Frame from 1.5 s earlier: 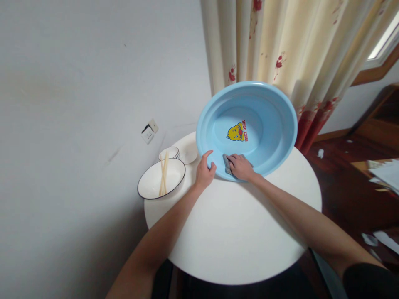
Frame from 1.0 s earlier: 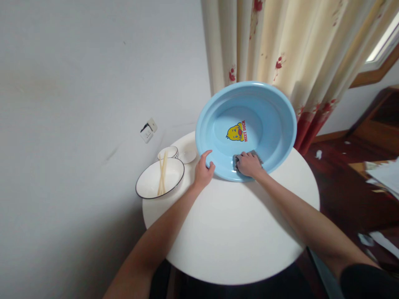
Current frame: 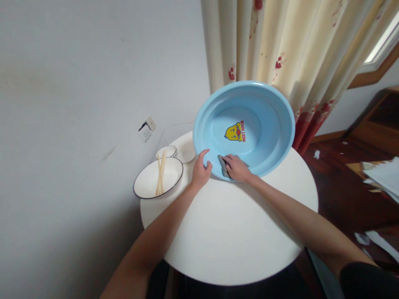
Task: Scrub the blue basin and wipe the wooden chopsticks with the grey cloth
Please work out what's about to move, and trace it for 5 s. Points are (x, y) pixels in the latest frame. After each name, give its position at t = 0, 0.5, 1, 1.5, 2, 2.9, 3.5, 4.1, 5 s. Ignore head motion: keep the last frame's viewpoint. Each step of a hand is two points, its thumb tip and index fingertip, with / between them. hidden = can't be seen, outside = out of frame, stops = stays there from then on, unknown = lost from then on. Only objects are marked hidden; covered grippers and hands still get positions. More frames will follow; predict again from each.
grey cloth: (225, 164) (244, 159) (243, 159) (228, 164) (225, 165) (238, 160) (227, 165) (227, 163) (238, 160)
right hand: (226, 165)/(220, 157) (236, 162)/(234, 159) (235, 161)/(235, 159) (229, 164)/(224, 157) (226, 164)/(220, 157) (233, 162)/(230, 158) (227, 164)/(222, 157) (227, 163)/(222, 156) (233, 161)/(232, 159)

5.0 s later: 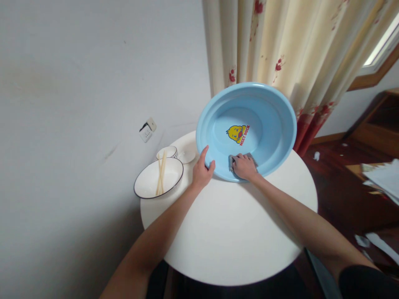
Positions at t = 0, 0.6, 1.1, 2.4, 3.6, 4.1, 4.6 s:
grey cloth: (239, 160) (227, 164) (226, 164) (240, 160) (227, 163) (242, 159) (240, 160)
right hand: (234, 162)/(233, 160) (227, 164)/(223, 158) (225, 163)/(222, 157) (234, 161)/(233, 159) (228, 162)/(223, 156) (237, 162)/(236, 160) (235, 161)/(234, 160)

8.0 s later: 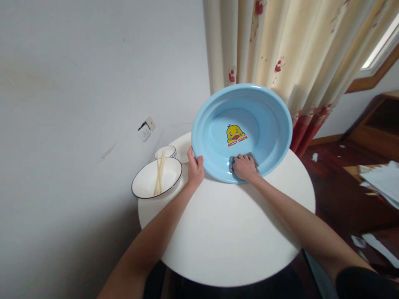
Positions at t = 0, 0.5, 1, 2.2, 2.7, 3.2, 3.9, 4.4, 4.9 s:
blue plastic basin: (241, 133) (241, 134) (241, 135) (240, 135) (241, 134) (239, 134) (238, 136) (232, 137) (233, 137)
grey cloth: (241, 160) (225, 167) (236, 163) (224, 169) (225, 168) (222, 169) (232, 139) (221, 143) (215, 137)
left hand: (201, 156)/(192, 146) (200, 156)/(193, 145) (199, 152)/(190, 141) (197, 154)/(189, 143) (198, 154)/(191, 145) (196, 154)/(194, 150) (196, 153)/(195, 150) (192, 151)/(193, 149) (192, 151)/(194, 149)
right hand: (233, 163)/(235, 163) (224, 165)/(220, 160) (232, 165)/(231, 164) (224, 168)/(217, 162) (222, 166)/(222, 163) (218, 168)/(218, 167) (233, 135)/(229, 135) (217, 155)/(211, 148) (212, 150)/(205, 143)

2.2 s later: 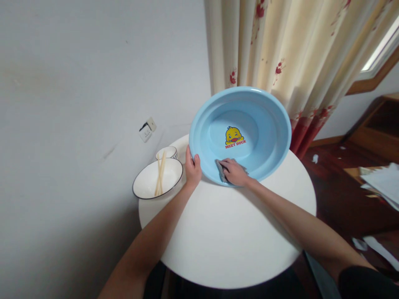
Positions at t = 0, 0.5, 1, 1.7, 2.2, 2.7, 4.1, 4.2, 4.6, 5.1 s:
grey cloth: (224, 169) (225, 169) (222, 170) (232, 140) (221, 144) (215, 138) (216, 133) (214, 135) (219, 126) (241, 125)
left hand: (197, 155)/(190, 144) (198, 155)/(192, 146) (196, 154)/(194, 151) stops
right hand: (224, 169)/(217, 163) (222, 167)/(222, 164) (218, 169)/(218, 168) (233, 137)/(229, 136) (217, 156)/(211, 149) (212, 151)/(205, 144) (212, 149)/(204, 141) (212, 152)/(203, 145) (213, 137)/(207, 130) (231, 128)/(236, 119)

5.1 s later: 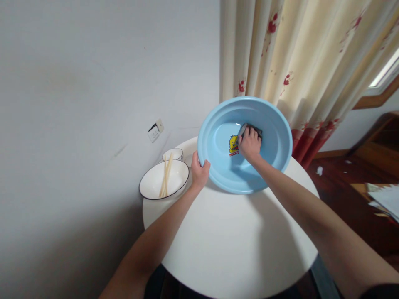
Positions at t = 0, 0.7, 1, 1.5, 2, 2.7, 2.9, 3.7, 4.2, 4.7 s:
grey cloth: (250, 133) (242, 130) (228, 136) (229, 155) (234, 157) (235, 131) (244, 128) (233, 147) (231, 133) (254, 134)
right hand: (240, 135)/(245, 127) (231, 132)/(234, 123) (220, 148)/(214, 140) (229, 169)/(222, 168) (234, 170)/(227, 172) (227, 141)/(222, 131) (235, 137)/(233, 126) (228, 159)/(223, 150) (224, 145)/(219, 135) (246, 138)/(252, 130)

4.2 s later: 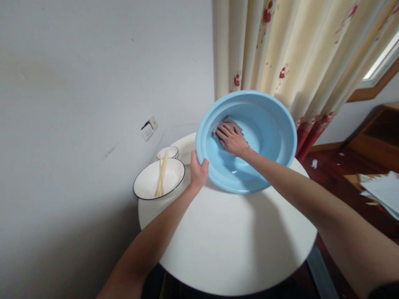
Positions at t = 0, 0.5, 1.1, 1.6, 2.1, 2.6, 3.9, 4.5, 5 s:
grey cloth: (227, 129) (251, 129) (237, 162) (231, 163) (257, 135) (226, 133) (252, 140) (223, 166) (216, 170)
left hand: (207, 159)/(203, 154) (209, 159)/(204, 154) (214, 162)/(209, 159) (212, 162)/(207, 158) (209, 162)/(207, 158) (208, 163)/(205, 157) (208, 162)/(205, 157) (208, 162)/(204, 158) (203, 160)/(199, 156)
right hand: (221, 141)/(215, 131) (243, 133)/(250, 125) (228, 162)/(229, 161) (224, 160)/(230, 164) (248, 132)/(255, 131) (220, 148)/(212, 138) (244, 143)/(251, 140) (220, 165)/(225, 171) (217, 167)/(214, 162)

